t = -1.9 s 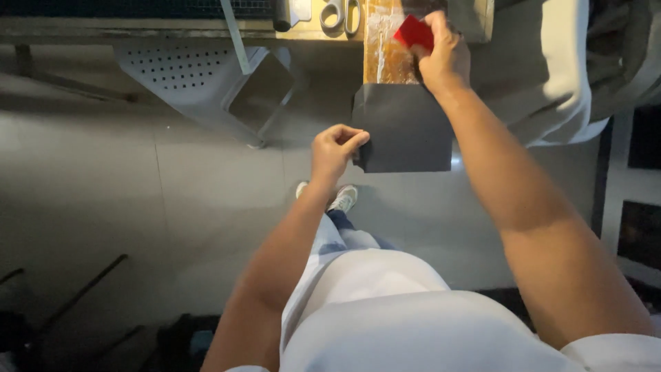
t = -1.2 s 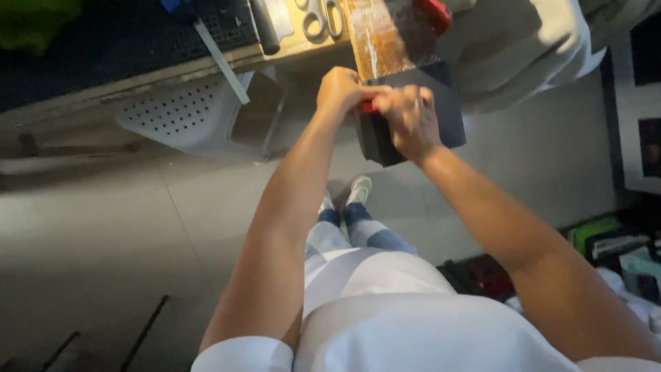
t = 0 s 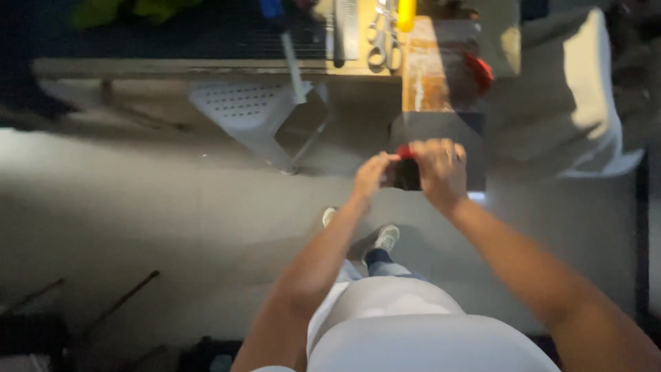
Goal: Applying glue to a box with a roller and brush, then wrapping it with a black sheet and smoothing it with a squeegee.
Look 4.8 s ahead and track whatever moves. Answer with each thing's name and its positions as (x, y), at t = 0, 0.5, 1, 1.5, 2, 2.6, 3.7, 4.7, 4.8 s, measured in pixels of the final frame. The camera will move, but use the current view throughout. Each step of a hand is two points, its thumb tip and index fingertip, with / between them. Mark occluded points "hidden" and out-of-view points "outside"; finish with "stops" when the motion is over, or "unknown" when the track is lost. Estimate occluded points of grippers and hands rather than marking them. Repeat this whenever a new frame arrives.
red squeegee: (413, 153) (420, 161) (428, 130) (418, 159) (414, 172) (423, 149) (417, 163) (447, 132) (442, 156)
left hand: (391, 153)/(398, 156) (412, 173)/(403, 161) (414, 174)/(403, 160) (413, 180)/(403, 162) (413, 180)/(403, 160) (416, 184)/(404, 160) (407, 168)/(403, 159) (414, 162)/(405, 163) (413, 157)/(407, 159)
right hand: (419, 153)/(414, 145) (425, 159)/(426, 156) (430, 137)/(433, 132) (429, 158)/(427, 156) (420, 170)/(420, 168) (426, 157)/(425, 153) (425, 155)/(424, 153) (452, 134)/(451, 135) (455, 153)/(449, 153)

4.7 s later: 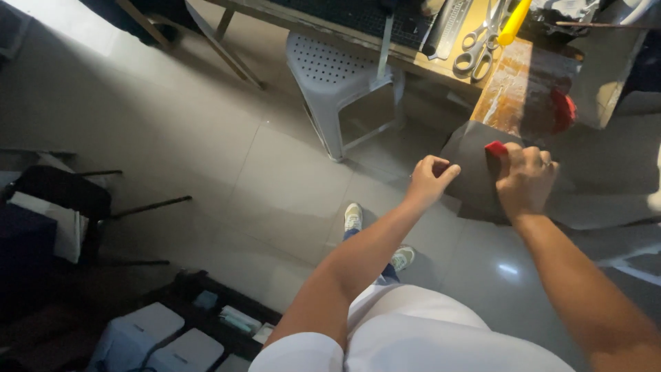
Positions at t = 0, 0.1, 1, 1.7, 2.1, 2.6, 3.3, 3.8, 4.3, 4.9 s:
red squeegee: (502, 152) (487, 173) (501, 188) (511, 197) (518, 203) (526, 186) (459, 171) (462, 172) (518, 198) (471, 178)
left hand: (457, 167)/(448, 168) (458, 161)/(452, 164) (468, 171)/(462, 140) (492, 201)/(501, 163) (496, 206)/(506, 166) (496, 206)/(505, 166) (456, 197)/(445, 143) (426, 173)/(446, 152) stops
right hand: (505, 156)/(505, 156) (501, 175)/(495, 173) (513, 190)/(511, 185) (514, 196)/(515, 192) (521, 201)/(521, 198) (530, 194)/(530, 184) (464, 187)/(472, 165) (458, 183)/(473, 171) (501, 199)/(520, 196) (470, 187)/(485, 183)

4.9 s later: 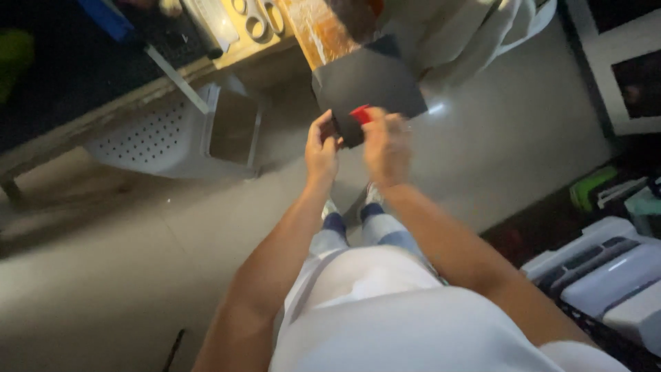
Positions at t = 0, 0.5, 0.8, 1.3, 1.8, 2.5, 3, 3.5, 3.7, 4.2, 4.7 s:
red squeegee: (368, 116) (351, 130) (325, 82) (330, 99) (351, 127) (361, 63) (334, 110) (393, 94) (356, 118) (417, 96) (420, 91)
left hand: (332, 144)/(330, 114) (333, 145)/(330, 115) (330, 146)/(330, 118) (330, 148)/(331, 121) (331, 151)/(330, 121) (330, 144)/(327, 112) (328, 146)/(326, 113) (328, 145)/(329, 113) (329, 140)/(328, 113) (377, 126)/(318, 104) (370, 134)/(321, 105)
right hand: (375, 123)/(381, 110) (356, 123)/(349, 121) (339, 83)/(324, 85) (347, 93)/(335, 93) (359, 116)/(347, 117) (364, 74)/(371, 47) (340, 118)/(343, 88) (384, 107)/(394, 90) (364, 121)/(371, 103) (418, 108)/(430, 82) (412, 108)/(419, 84)

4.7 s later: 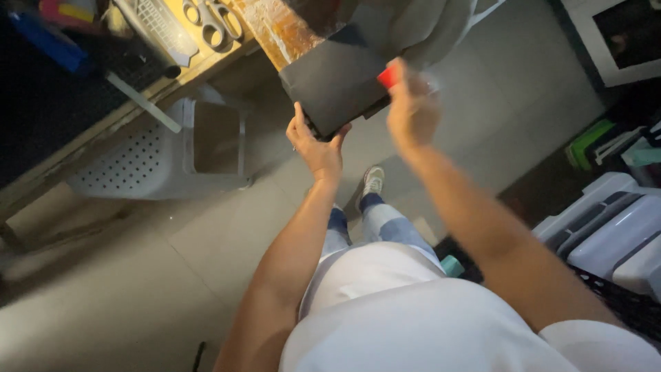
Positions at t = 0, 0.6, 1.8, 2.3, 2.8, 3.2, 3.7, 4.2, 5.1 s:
red squeegee: (393, 77) (324, 122) (386, 100) (360, 47) (357, 38) (360, 41) (353, 40) (337, 51) (396, 77)
left hand: (349, 128)/(295, 106) (341, 132)/(294, 107) (358, 83)/(375, 67) (350, 98)/(331, 64) (342, 104)/(318, 74) (341, 101)/(319, 73) (330, 97)/(277, 93) (328, 97)/(282, 94) (339, 105)/(287, 99)
right hand: (387, 96)/(389, 71) (340, 124)/(330, 102) (396, 107)/(391, 86) (374, 53)/(357, 44) (367, 43)/(357, 39) (374, 42)/(359, 42) (356, 32)/(349, 32) (345, 47)/(333, 47) (385, 80)/(383, 72)

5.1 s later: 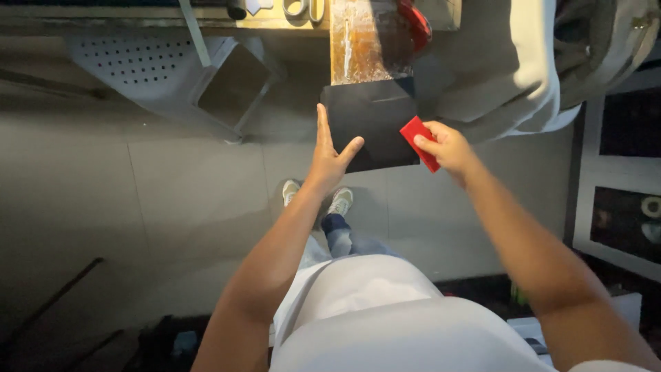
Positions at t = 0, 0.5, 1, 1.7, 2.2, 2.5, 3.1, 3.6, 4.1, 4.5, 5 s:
red squeegee: (421, 143) (420, 127) (375, 97) (351, 101) (373, 92) (386, 96) (349, 95) (381, 76) (367, 104) (392, 101) (435, 102)
left hand: (360, 137)/(319, 102) (361, 136)/(321, 103) (360, 133)/(319, 102) (361, 135)/(321, 102) (360, 135)/(319, 103) (360, 134)/(320, 102) (360, 135)/(320, 102) (360, 136)/(318, 102) (321, 141)/(324, 116) (319, 147)/(326, 118) (319, 146)/(326, 117)
right hand: (411, 139)/(413, 131) (414, 136)/(416, 116) (376, 98)/(376, 93) (357, 100)/(353, 95) (379, 97)/(368, 86) (391, 97)/(385, 85) (356, 94)/(347, 86) (376, 90)/(376, 63) (365, 114)/(378, 89) (384, 110)/(405, 90) (424, 110)/(443, 91)

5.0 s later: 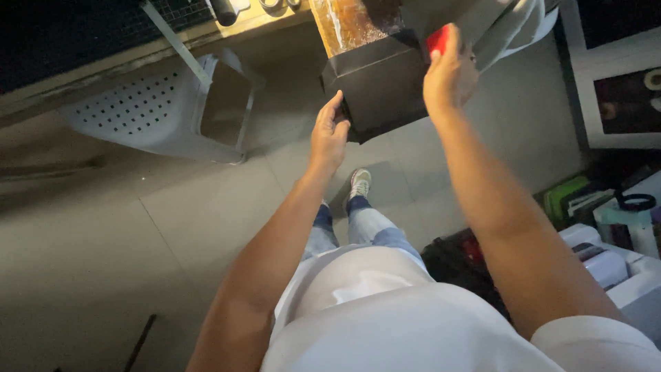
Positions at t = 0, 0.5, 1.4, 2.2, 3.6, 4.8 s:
red squeegee: (439, 41) (398, 51) (395, 81) (361, 63) (351, 84) (425, 97)
left hand: (341, 125)/(338, 95) (337, 124)/(338, 95) (346, 120)/(336, 91) (342, 123)/(339, 90) (330, 126)/(337, 99) (377, 134)/(340, 99)
right hand: (430, 54)/(444, 28) (395, 66)/(409, 39) (406, 70)/(395, 67) (372, 70)/(364, 64) (361, 89)/(353, 83) (411, 112)/(422, 89)

